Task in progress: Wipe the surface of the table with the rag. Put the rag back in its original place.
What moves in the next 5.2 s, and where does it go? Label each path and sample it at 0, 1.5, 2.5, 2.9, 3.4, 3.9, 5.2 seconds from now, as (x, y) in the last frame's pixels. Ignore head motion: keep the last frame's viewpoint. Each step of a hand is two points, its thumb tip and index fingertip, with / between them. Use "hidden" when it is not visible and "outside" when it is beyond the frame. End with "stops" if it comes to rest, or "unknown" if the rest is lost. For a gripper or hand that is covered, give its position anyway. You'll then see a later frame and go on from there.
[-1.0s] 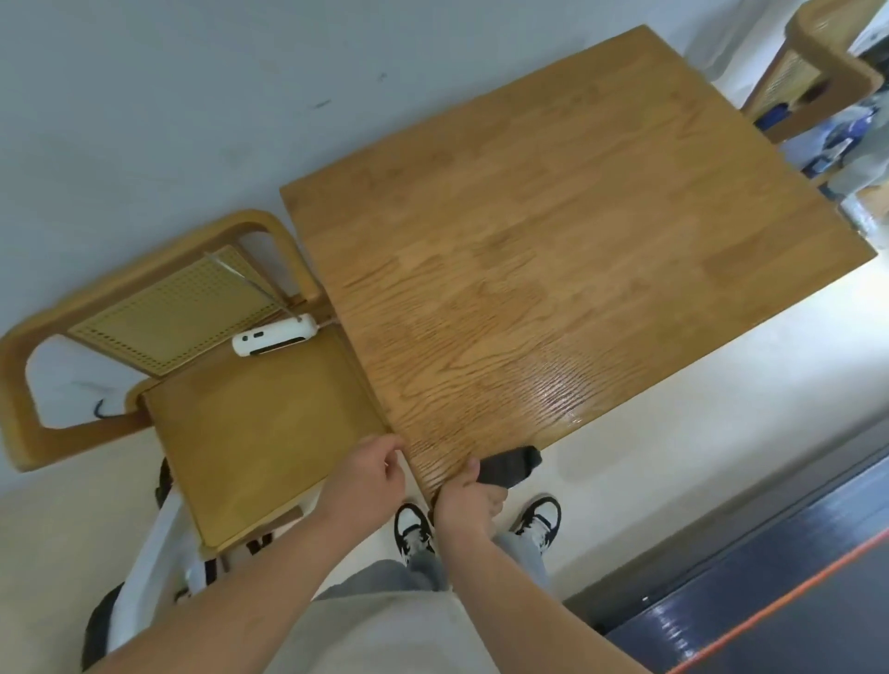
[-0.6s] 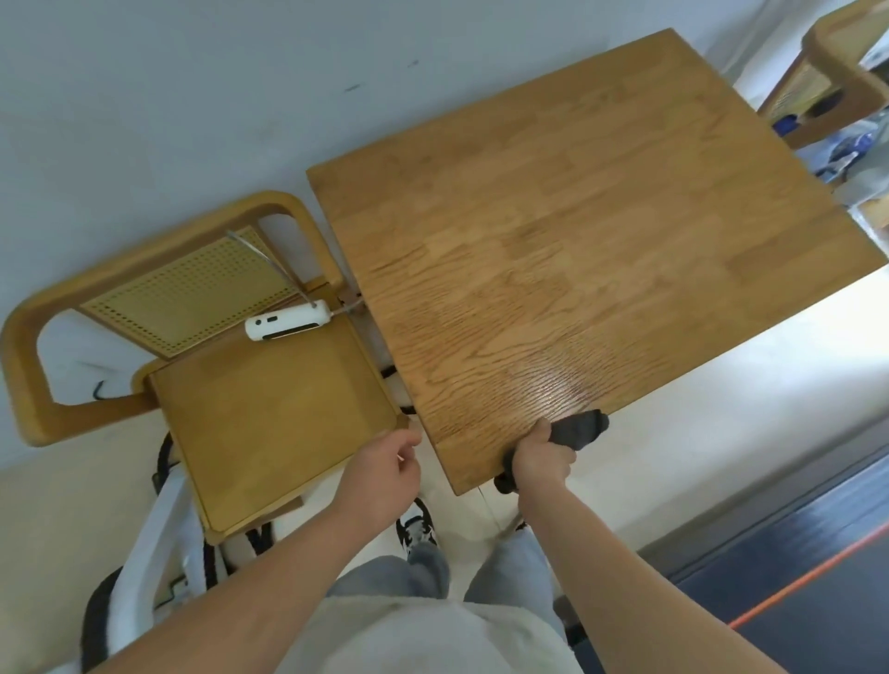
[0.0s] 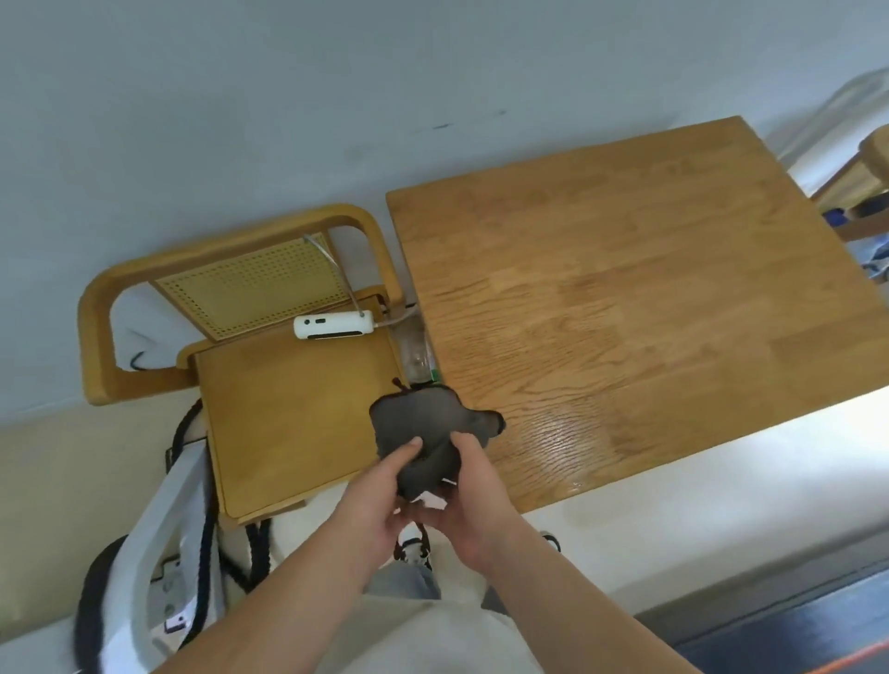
dark gray rag: (428, 432) (395, 223) (491, 235) (567, 367) (514, 499) outside outside
left hand: (428, 446)/(425, 454) (402, 223)/(393, 232) (495, 272)/(506, 251) (580, 407)/(583, 384) (472, 486)/(473, 461) outside outside
right hand: (444, 443)/(423, 451) (473, 307)/(453, 219) (547, 284)/(535, 299) (621, 333)/(614, 350) (506, 441)/(487, 456) outside outside

